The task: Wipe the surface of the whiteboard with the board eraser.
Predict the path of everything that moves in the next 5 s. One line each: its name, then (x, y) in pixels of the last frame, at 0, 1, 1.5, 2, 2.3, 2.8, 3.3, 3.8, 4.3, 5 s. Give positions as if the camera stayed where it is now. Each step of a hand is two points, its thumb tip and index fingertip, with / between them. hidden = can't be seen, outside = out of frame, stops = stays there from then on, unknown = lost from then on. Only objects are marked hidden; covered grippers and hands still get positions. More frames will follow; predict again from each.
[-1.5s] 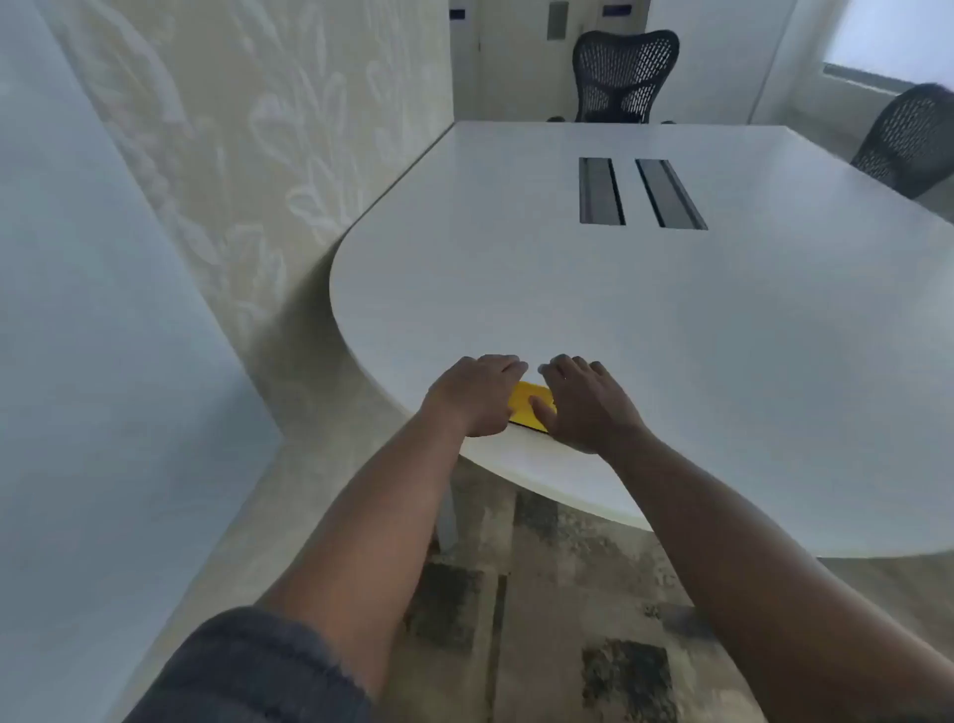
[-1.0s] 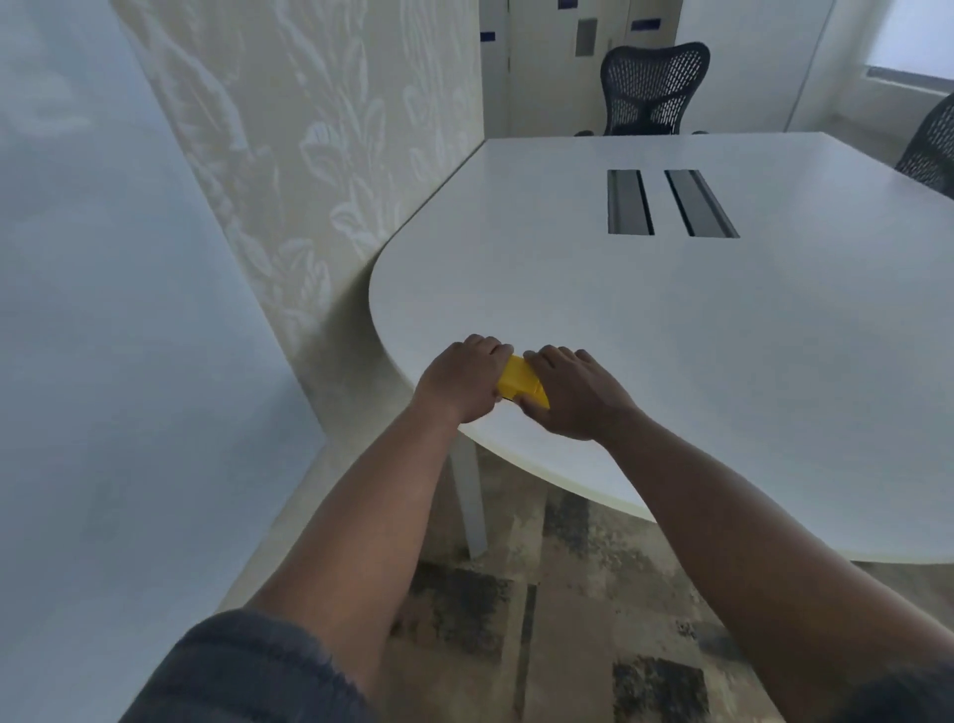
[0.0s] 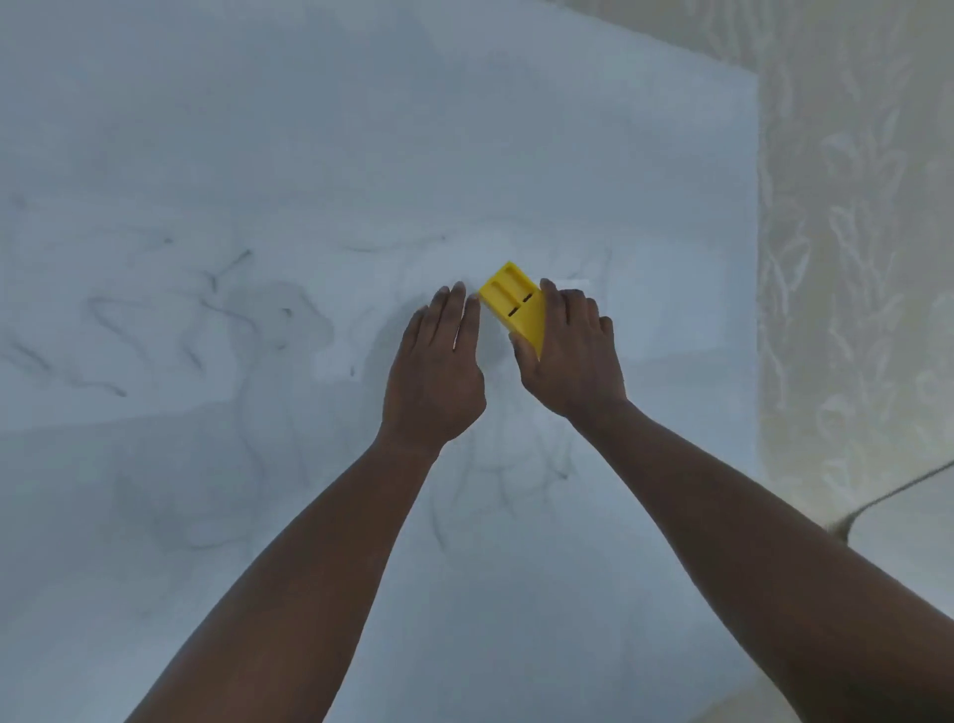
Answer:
yellow board eraser: (531, 316) (264, 261) outside outside outside (171, 693) (38, 350) (335, 226) (561, 272) (205, 354)
left hand: (461, 360)/(465, 302) outside outside outside outside outside outside (78, 281)/(23, 200) (92, 289)/(32, 212) (59, 325)/(24, 247)
right hand: (518, 334)/(550, 288) (247, 262)/(307, 234) outside outside (6, 662)/outside outside/(140, 680) (26, 368)/(42, 294) (317, 232)/(356, 189) (545, 261)/(576, 262) (192, 367)/(211, 309)

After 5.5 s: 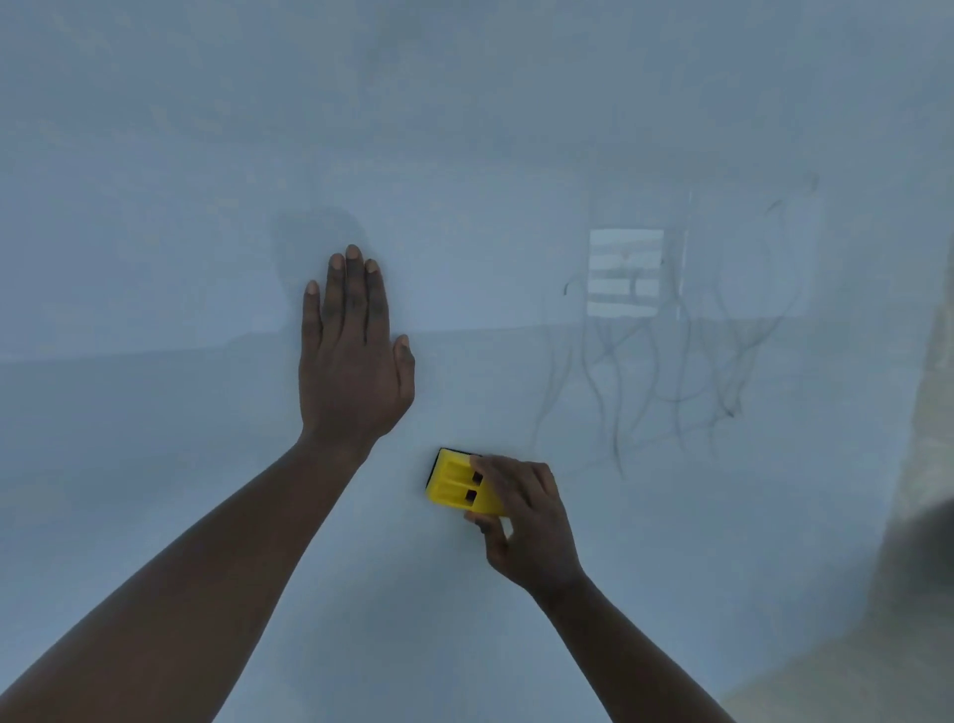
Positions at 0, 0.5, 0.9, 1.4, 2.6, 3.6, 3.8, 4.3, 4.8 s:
yellow board eraser: (486, 486) (642, 465) (760, 429) (677, 386) (766, 301) (661, 338) (721, 270) (816, 157) (804, 281)
left hand: (393, 331)/(359, 263) (462, 307)/(440, 236) (479, 296)/(449, 228) (476, 298)/(453, 228) (488, 219)/(460, 146) (552, 247)/(535, 175) (614, 225)/(598, 158) (638, 224)/(616, 163) (635, 238)/(619, 175)
right hand: (472, 502)/(477, 460) (627, 470)/(656, 434) (741, 432)/(781, 414) (654, 388)/(701, 364) (743, 295)/(786, 287) (657, 367)/(655, 310) (712, 303)/(721, 242) (806, 196)/(807, 136) (797, 314)/(803, 256)

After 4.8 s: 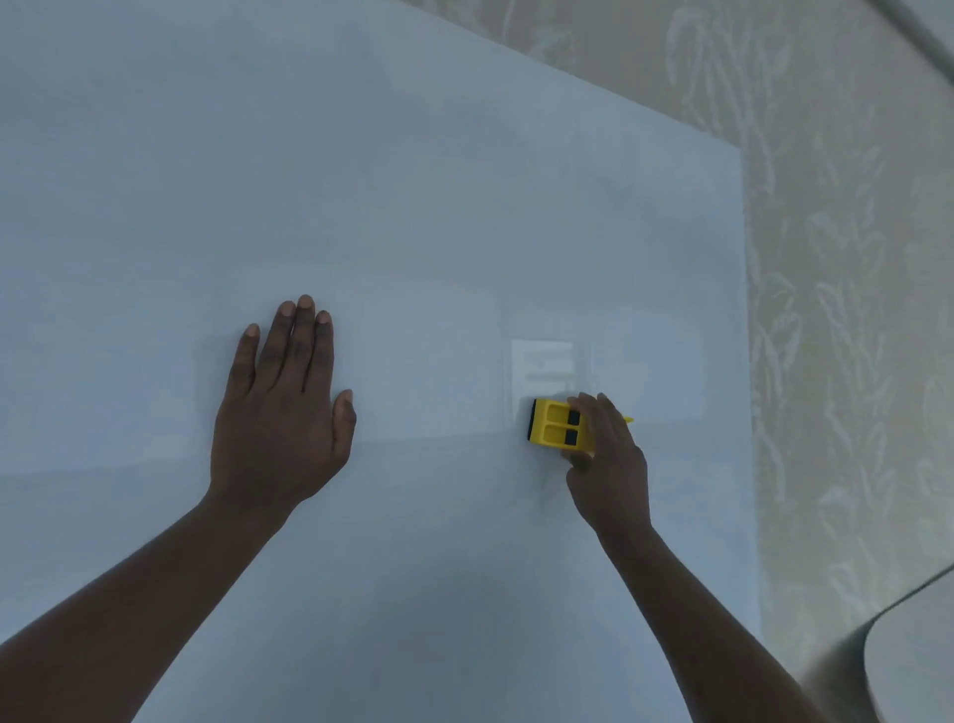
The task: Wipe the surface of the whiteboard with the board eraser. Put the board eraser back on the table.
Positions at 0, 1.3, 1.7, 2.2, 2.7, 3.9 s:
yellow board eraser: (578, 428) (402, 360) (294, 509) (318, 561) (641, 601) outside
left hand: (336, 387)/(309, 314) (268, 481)/(235, 401) (247, 551)/(237, 454) (246, 606)/(239, 519) (586, 622)/(573, 545) outside
right hand: (579, 466)/(570, 401) (377, 371)/(415, 316) (291, 553)/(288, 463) (364, 590)/(388, 493) (696, 645)/(693, 571) outside

